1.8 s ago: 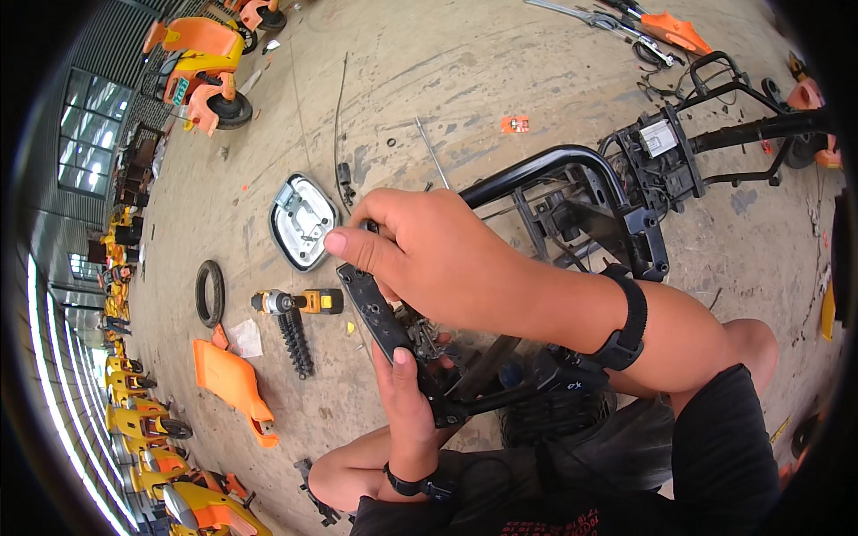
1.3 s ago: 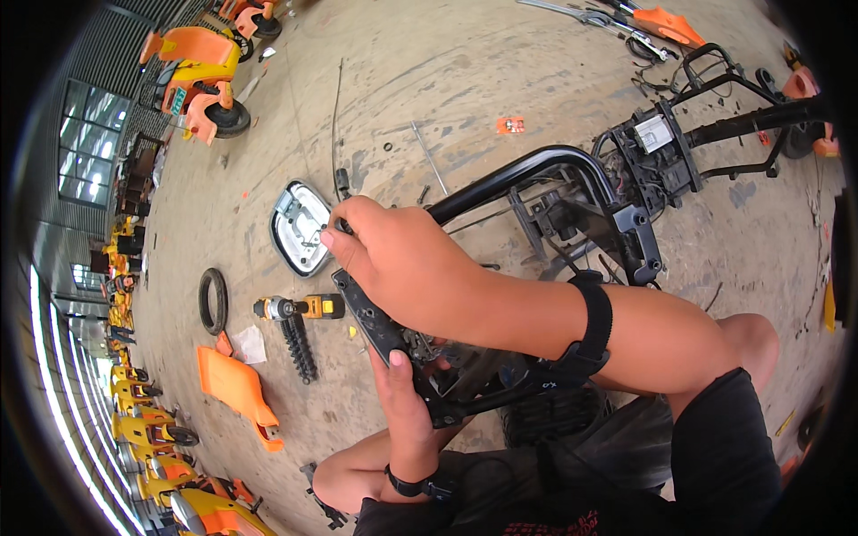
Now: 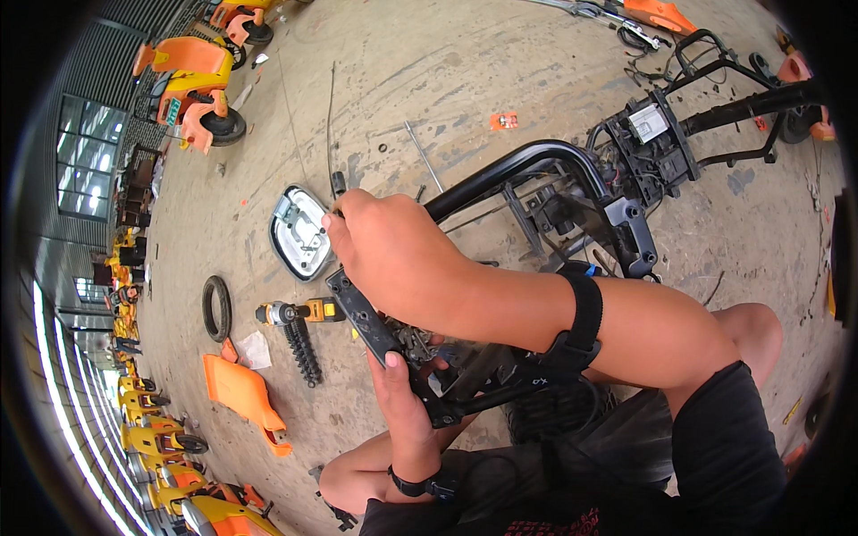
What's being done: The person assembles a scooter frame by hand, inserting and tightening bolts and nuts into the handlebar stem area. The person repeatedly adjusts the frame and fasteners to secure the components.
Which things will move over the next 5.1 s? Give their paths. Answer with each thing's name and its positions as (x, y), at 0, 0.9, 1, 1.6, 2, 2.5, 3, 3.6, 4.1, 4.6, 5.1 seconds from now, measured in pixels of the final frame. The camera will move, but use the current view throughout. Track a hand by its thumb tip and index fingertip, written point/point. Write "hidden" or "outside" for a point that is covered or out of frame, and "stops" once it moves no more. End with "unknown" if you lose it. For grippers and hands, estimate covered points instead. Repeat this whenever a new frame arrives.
small dark hand tool: (337, 213) (315, 262) (326, 262) (444, 435) (428, 410) (404, 368) (377, 319) (352, 236) (349, 226) hidden hidden
right hand: (329, 219)/(353, 229) (317, 283)/(339, 269) (317, 278)/(338, 267) (464, 453)/(484, 428) (489, 426)/(498, 410) (495, 426)/(500, 402) (367, 346)/(402, 335) (334, 247)/(375, 253) (328, 235)/(357, 241) (342, 338)/(367, 322) (484, 428)/(496, 414)

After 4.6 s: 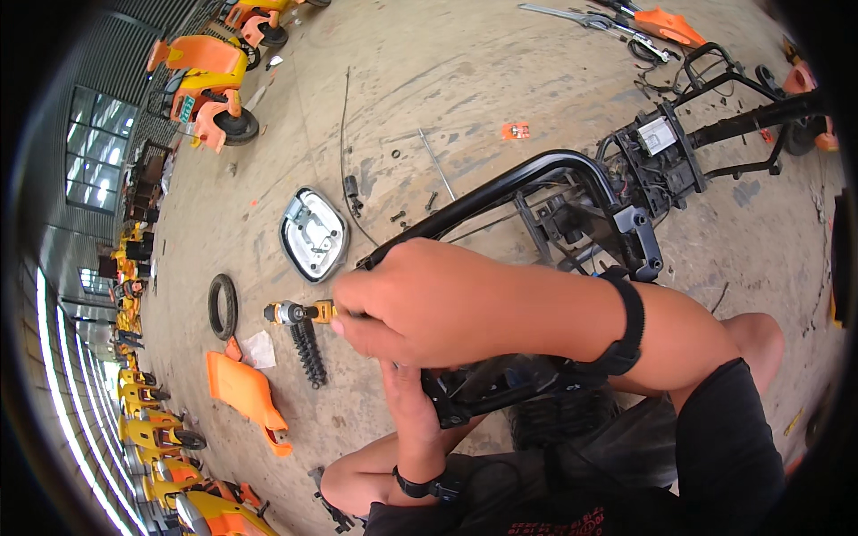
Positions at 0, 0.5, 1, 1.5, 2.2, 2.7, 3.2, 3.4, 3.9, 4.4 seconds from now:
small dark hand tool: hidden hidden hidden hidden hidden (359, 267) (387, 337) (451, 430) hidden hidden
left hand: (397, 344)/(417, 318) (401, 352)/(396, 318) (402, 353)/(396, 317) (418, 354)/(413, 330) (398, 350)/(403, 320) (400, 349)/(405, 323) (407, 348)/(418, 326) (406, 349)/(410, 327) stops
right hand: (355, 336)/(380, 321) (491, 430)/(503, 417) (508, 430)/(518, 415) (445, 387)/(451, 365) (376, 270)/(406, 281) (321, 280)/(379, 320) (373, 371)/(407, 371) (474, 436)/(489, 421) (498, 418)/(501, 401) (492, 420)/(499, 402)

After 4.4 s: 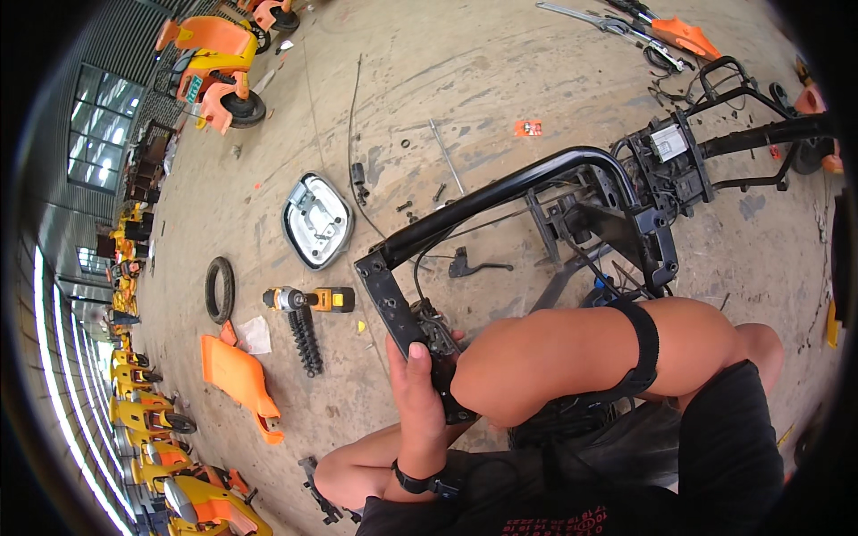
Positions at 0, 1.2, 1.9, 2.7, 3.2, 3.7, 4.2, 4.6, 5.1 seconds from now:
small dark hand tool: hidden hidden (384, 238) (386, 212) hidden hidden hidden (407, 337) (398, 282)
right hand: (500, 416)/(506, 398) (489, 387)/(511, 367) (364, 265)/(400, 237) (362, 218)/(395, 236) (385, 296)/(417, 300) (502, 420)/(509, 406) (504, 420)/(507, 406) (428, 359)/(439, 333) (394, 282)/(417, 267)

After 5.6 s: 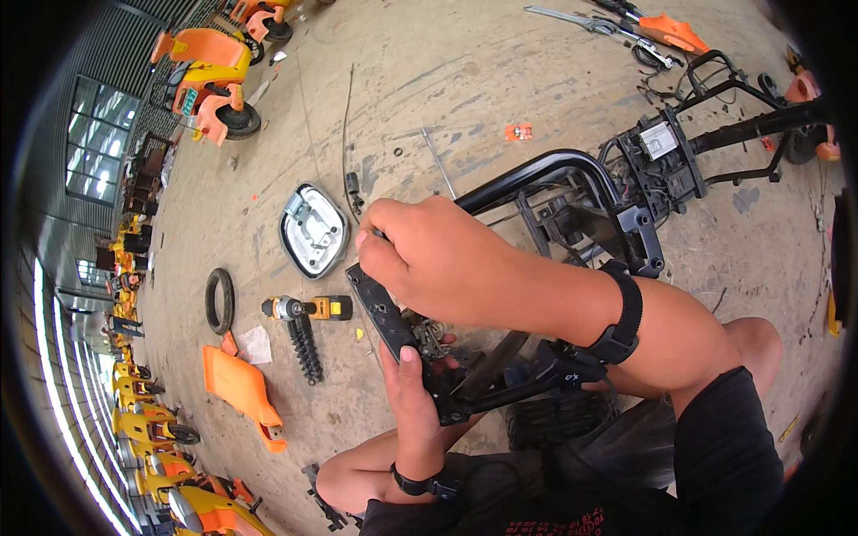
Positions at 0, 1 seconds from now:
small dark hand tool: (378, 233) (482, 417)
right hand: (367, 245)/(393, 254) (501, 421)/(502, 414)

